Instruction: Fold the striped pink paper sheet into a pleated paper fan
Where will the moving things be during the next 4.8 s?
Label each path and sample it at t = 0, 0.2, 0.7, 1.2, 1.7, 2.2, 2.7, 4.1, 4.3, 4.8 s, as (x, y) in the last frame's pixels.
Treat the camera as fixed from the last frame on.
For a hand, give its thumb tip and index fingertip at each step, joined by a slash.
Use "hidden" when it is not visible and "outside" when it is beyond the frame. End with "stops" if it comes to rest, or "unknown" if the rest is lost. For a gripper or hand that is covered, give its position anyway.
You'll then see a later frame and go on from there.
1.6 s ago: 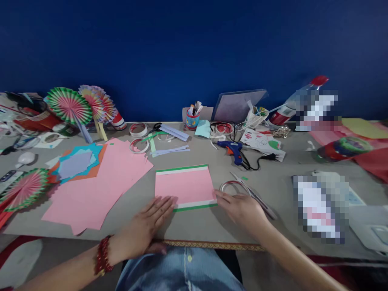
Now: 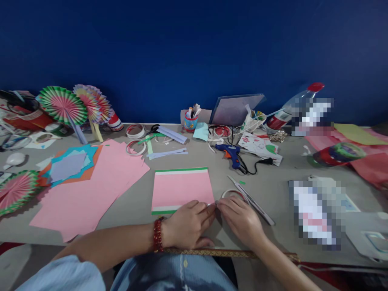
white double-sided tape roll: (233, 200) (233, 199) (233, 199) (234, 201) (247, 206) (241, 205) (219, 201) (214, 149) stops
left hand: (215, 246)/(216, 213) (217, 252)/(216, 212) (216, 253)/(216, 213) (216, 257)/(216, 213) (216, 255)/(214, 214) (215, 251)/(217, 215) (212, 208)/(213, 191) (155, 183)/(160, 169) (166, 187)/(166, 167) (161, 181)/(158, 167)
right hand: (225, 209)/(216, 208) (225, 210)/(216, 208) (226, 209)/(217, 209) (226, 210)/(220, 212) (240, 211)/(235, 212) (236, 206)/(231, 202) (215, 215)/(199, 204) (191, 186)/(188, 168) (194, 183)/(191, 167) (197, 183)/(199, 165)

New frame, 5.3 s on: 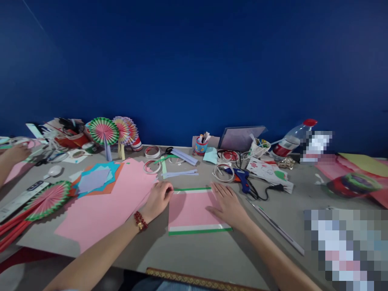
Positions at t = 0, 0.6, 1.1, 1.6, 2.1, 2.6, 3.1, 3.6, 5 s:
pink paper sheet with green stripes: (196, 209) (211, 220) (206, 218) (207, 220) stops
left hand: (171, 190)/(172, 192) (186, 195)/(184, 196) (185, 196)/(183, 201) (185, 198)/(183, 203) stops
right hand: (206, 206)/(209, 183) (193, 194)/(187, 184) (189, 196)/(187, 197) (188, 198)/(186, 200) stops

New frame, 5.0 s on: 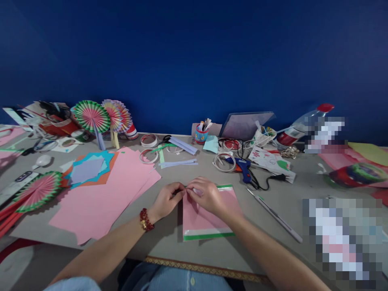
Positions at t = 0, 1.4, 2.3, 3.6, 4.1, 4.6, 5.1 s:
pink paper sheet with green stripes: (210, 212) (210, 211) (211, 211) (212, 211) (211, 211) (206, 199) (205, 201)
white tape backing strip: (222, 189) (222, 189) (222, 189) (222, 189) (221, 189) (210, 171) (299, 161)
left hand: (185, 191)/(184, 196) (184, 192)/(185, 197) (185, 191)/(185, 197) (184, 193)/(185, 196) (184, 193)/(185, 196) (178, 183)/(175, 187) (177, 184)/(174, 187)
right hand: (189, 189)/(187, 192) (185, 192)/(187, 193) (189, 190)/(187, 193) (190, 191)/(189, 195) (191, 191)/(190, 194) (219, 168)/(219, 170) (317, 165)/(319, 166)

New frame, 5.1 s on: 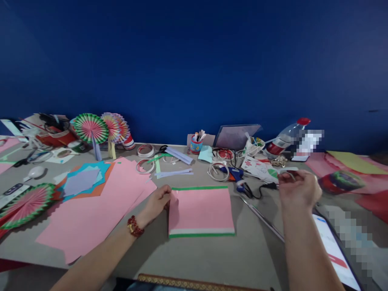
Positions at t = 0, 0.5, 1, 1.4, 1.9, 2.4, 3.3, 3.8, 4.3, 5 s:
pink paper sheet with green stripes: (201, 211) (197, 224) (202, 226) (200, 211) (198, 213) (203, 208) (200, 211) stops
white tape backing strip: (285, 170) (200, 166) stops
left hand: (173, 194)/(170, 197) (172, 199)/(169, 201) (174, 201)/(173, 204) (179, 217)/(176, 221) (180, 234)/(177, 233) (181, 231)/(181, 216) (170, 226)/(171, 206) (169, 231)/(173, 211) stops
right hand: (301, 173)/(303, 174) (217, 175)/(219, 180) (207, 207)/(194, 189) (205, 199)/(195, 184) (181, 233)/(181, 231) (186, 229)/(180, 223) (179, 231)/(177, 229) (180, 229)/(179, 230) stops

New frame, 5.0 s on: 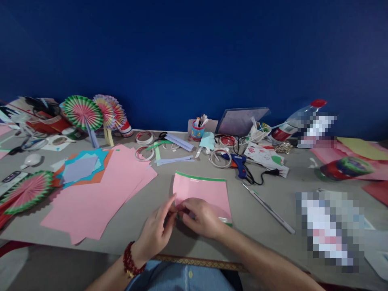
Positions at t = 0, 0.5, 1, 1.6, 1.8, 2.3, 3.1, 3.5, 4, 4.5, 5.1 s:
pink paper sheet with green stripes: (201, 198) (201, 198) (201, 198) (202, 199) (202, 199) (201, 199) (204, 199) (204, 199) (205, 199) (205, 200) (190, 193)
white tape backing strip: (223, 220) (223, 220) (223, 220) (223, 220) (223, 220) (223, 220) (223, 220) (223, 220) (225, 221) (226, 223) (200, 195)
left hand: (171, 215)/(175, 196) (172, 216)/(176, 196) (172, 215)/(175, 196) (172, 215)/(176, 196) (172, 214)/(176, 196) (172, 214)/(176, 196) (171, 213)/(175, 197) (172, 216)/(176, 197) (172, 216)/(177, 198) (171, 214)/(174, 192) (156, 202)/(157, 192)
right hand: (184, 214)/(179, 215) (184, 215)/(180, 216) (184, 213)/(181, 215) (186, 215)/(181, 216) (185, 215)/(181, 215) (185, 215)/(181, 215) (186, 213)/(184, 214) (186, 215)/(184, 215) (185, 215)/(182, 219) (185, 214)/(184, 215) (216, 189)/(216, 191)

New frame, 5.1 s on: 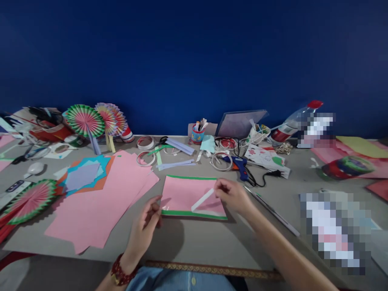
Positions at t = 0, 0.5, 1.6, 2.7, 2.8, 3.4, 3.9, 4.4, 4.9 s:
pink paper sheet with green stripes: (193, 197) (186, 199) (194, 207) stops
lavender paper strip: (177, 165) (177, 165) (177, 166) (178, 165) (177, 164) (181, 173) (184, 181) (183, 182) (183, 185)
left hand: (159, 208)/(160, 197) (156, 214)/(159, 207) (174, 222)/(183, 212) (171, 165)/(171, 164) (168, 164)/(168, 163) (177, 174)/(176, 173) (168, 179)/(167, 181) (167, 180)/(165, 182) (165, 183)/(164, 186)

